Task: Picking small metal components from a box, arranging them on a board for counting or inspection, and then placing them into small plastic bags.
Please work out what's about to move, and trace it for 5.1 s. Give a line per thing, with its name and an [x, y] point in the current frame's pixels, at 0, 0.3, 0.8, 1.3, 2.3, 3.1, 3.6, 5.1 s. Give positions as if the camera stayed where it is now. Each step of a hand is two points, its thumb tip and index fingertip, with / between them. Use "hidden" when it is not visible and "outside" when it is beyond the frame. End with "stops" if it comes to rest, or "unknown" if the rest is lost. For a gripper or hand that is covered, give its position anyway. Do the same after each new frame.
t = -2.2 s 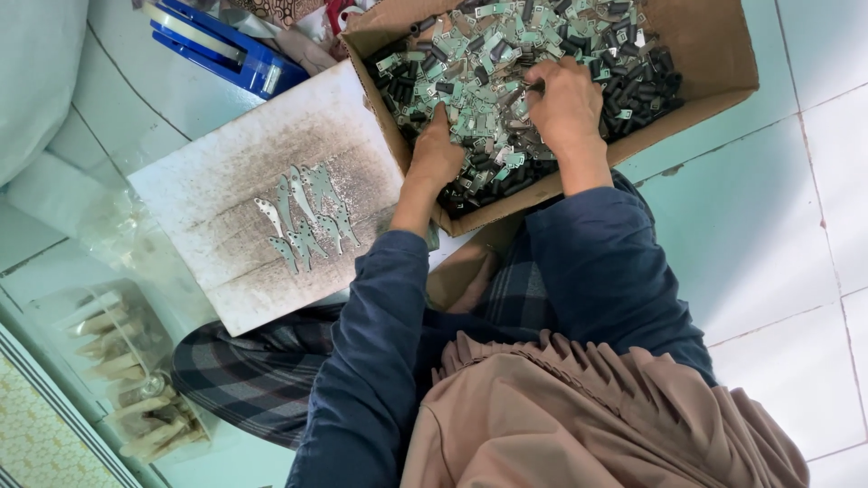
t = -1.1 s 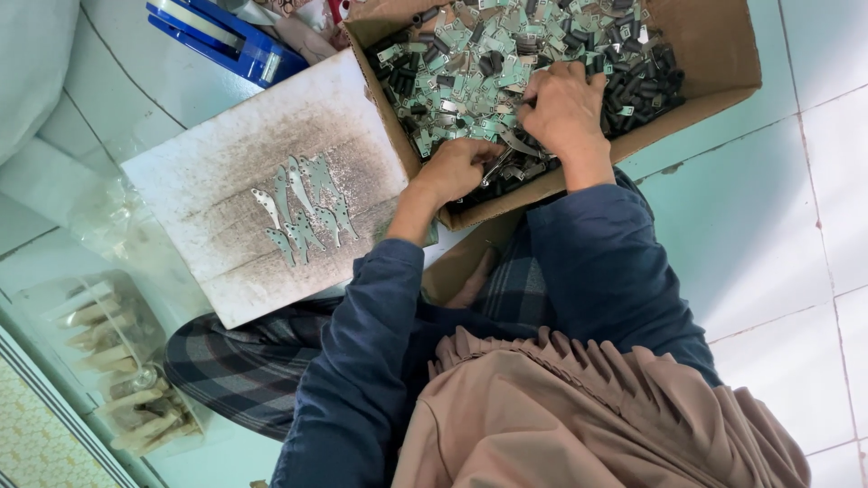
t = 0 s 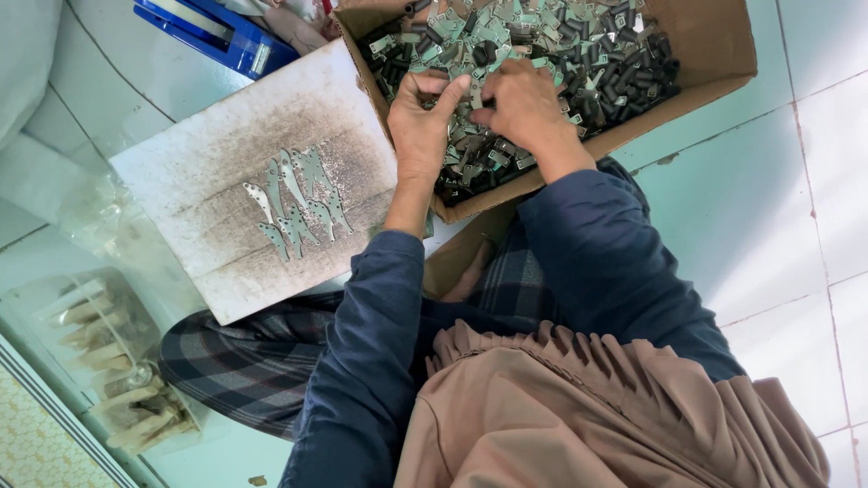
long flat metal plate: [498, 112] [495, 113] [491, 116] [488, 168] stops
left hand: [464, 81]/[446, 90] [448, 70]/[431, 83] [455, 112]/[472, 106] [409, 112]/[436, 69] [405, 79]/[422, 59] [399, 71]/[420, 57] [405, 59]/[421, 58] [405, 65]/[421, 60]
right hand: [471, 121]/[485, 97] [506, 73]/[506, 67] [508, 115]/[506, 114] [490, 106]/[486, 93] [447, 105]/[453, 84] [445, 153]/[438, 122] [445, 138]/[421, 137] [477, 71]/[479, 68]

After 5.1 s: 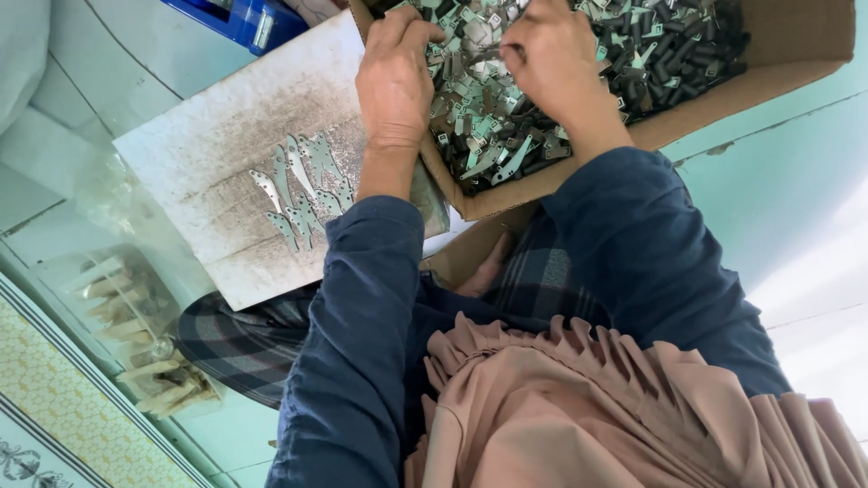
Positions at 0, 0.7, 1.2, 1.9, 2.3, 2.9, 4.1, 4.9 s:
left hand: [420, 43]/[438, 37] [416, 40]/[436, 34] [419, 94]/[419, 75] [476, 115]/[482, 120] [442, 91]/[468, 43] [434, 90]/[500, 35] [424, 86]/outside [439, 90]/[467, 19]
right hand: [502, 47]/[505, 44] [511, 93]/[498, 93] [499, 90]/[482, 71] [497, 146]/[494, 145] [554, 57]/[537, 58] outside [532, 15]/[508, 5] [570, 16]/outside

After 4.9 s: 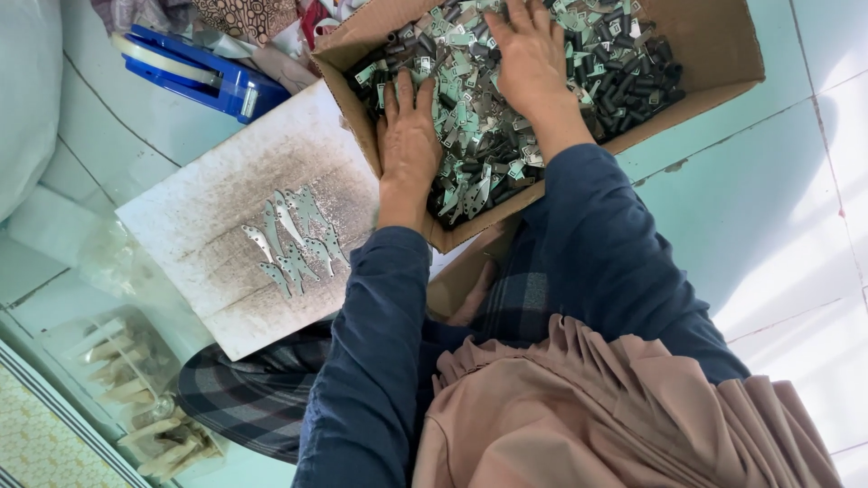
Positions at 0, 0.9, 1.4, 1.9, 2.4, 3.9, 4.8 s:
left hand: [413, 139]/[430, 77] [423, 135]/[440, 119] [426, 140]/[431, 96] [423, 141]/[427, 86] [424, 136]/[417, 78] [438, 127]/[426, 77] [424, 131]/[437, 81]
right hand: [521, 67]/[488, 10] [516, 89]/[482, 44] [485, 79]/[446, 52] [498, 90]/[465, 69] [494, 59]/[498, 64] [497, 75]/[469, 50] [527, 89]/[522, 61]

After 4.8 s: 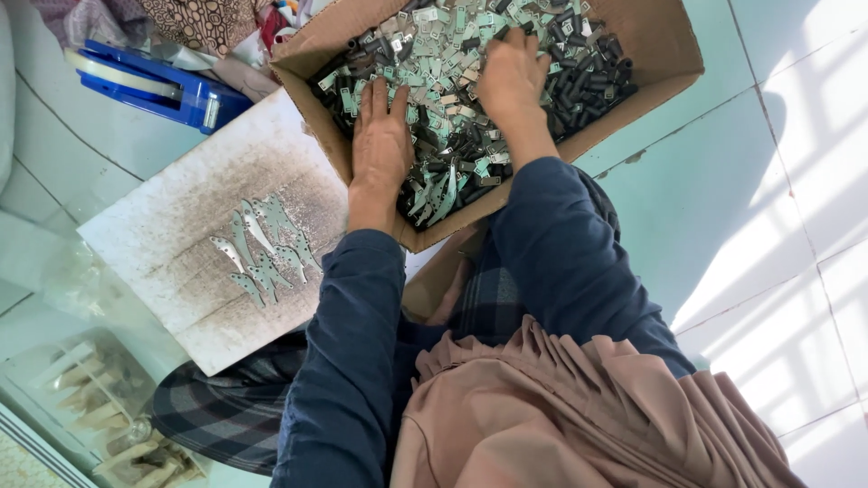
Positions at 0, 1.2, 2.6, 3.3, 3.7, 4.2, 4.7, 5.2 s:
left hand: [393, 133]/[403, 83] [395, 137]/[392, 65] [399, 130]/[419, 89] [416, 133]/[438, 105] [411, 135]/[432, 102] [409, 139]/[429, 104] stops
right hand: [491, 87]/[485, 60] [490, 101]/[490, 71] [561, 85]/[520, 85] [488, 111]/[478, 94] [536, 82]/[529, 72] [469, 126]/[461, 101] [515, 100]/[510, 82] [551, 91]/[523, 54]

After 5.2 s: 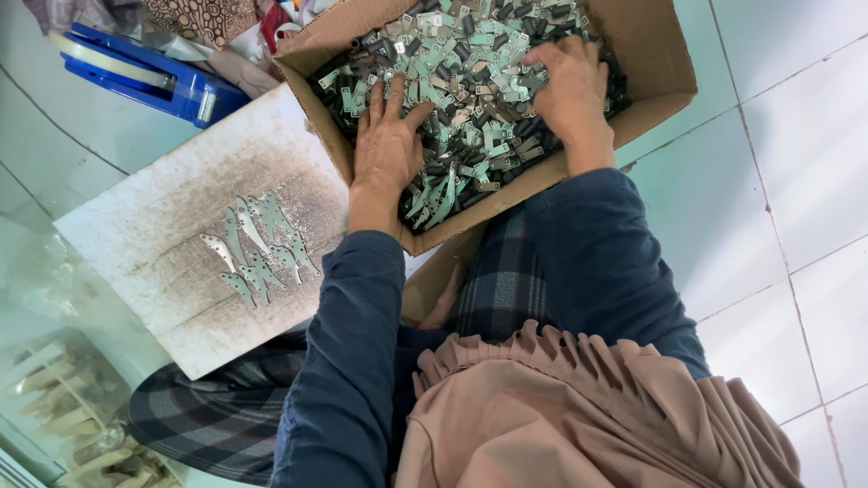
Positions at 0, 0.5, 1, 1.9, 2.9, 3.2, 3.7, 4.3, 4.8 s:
long flat metal plate: hidden hidden hidden hidden hidden hidden hidden [514, 130] [455, 176]
left hand: [405, 141]/[432, 105] [412, 142]/[449, 119] [387, 148]/[434, 97] [385, 147]/[433, 95] [388, 145]/[433, 95] [387, 147]/[433, 96] stops
right hand: [553, 99]/[527, 62] [465, 133]/[459, 122] [493, 122]/[489, 107] [469, 119]/[463, 90] [488, 175]/[485, 147] [521, 114]/[514, 98] [483, 111]/[481, 118] [513, 134]/[523, 125] [468, 171]/[463, 167]

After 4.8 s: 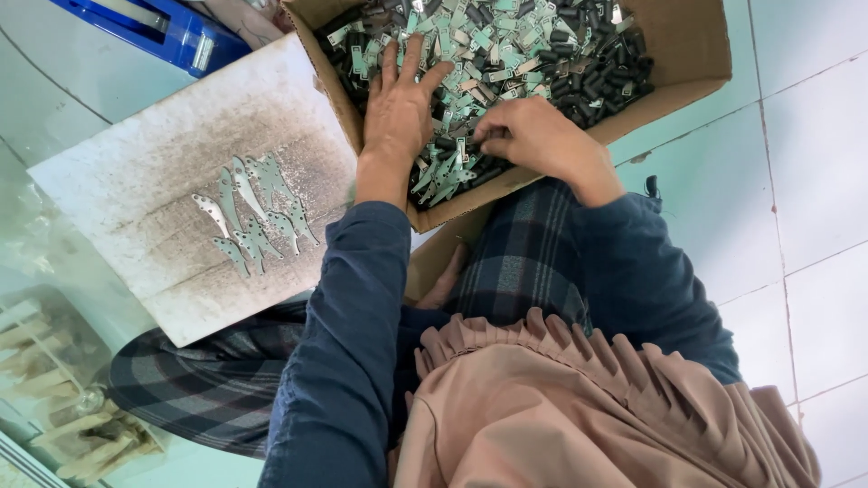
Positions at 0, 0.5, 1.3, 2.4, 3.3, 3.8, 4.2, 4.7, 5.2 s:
long flat metal plate: [468, 152] [444, 176] [444, 176] [444, 176] [444, 176] hidden hidden hidden hidden
long flat metal plate: hidden hidden hidden hidden hidden [457, 154] [439, 176] stops
left hand: [391, 116]/[449, 62] [390, 116]/[439, 57] [395, 107]/[411, 29] [397, 109]/[421, 72] [389, 112]/[410, 74] [388, 101]/[377, 30] [413, 115]/[441, 50] [399, 95]/[378, 38] [425, 114]/[463, 66]
right hand: [483, 148]/[477, 143] [479, 113]/[478, 103] [472, 73]/[491, 51] [465, 90]/[444, 56] [477, 64]/[477, 57] [462, 134]/[453, 131] [488, 76]/[476, 67] [460, 100]/[448, 51] [467, 84]/[464, 39]

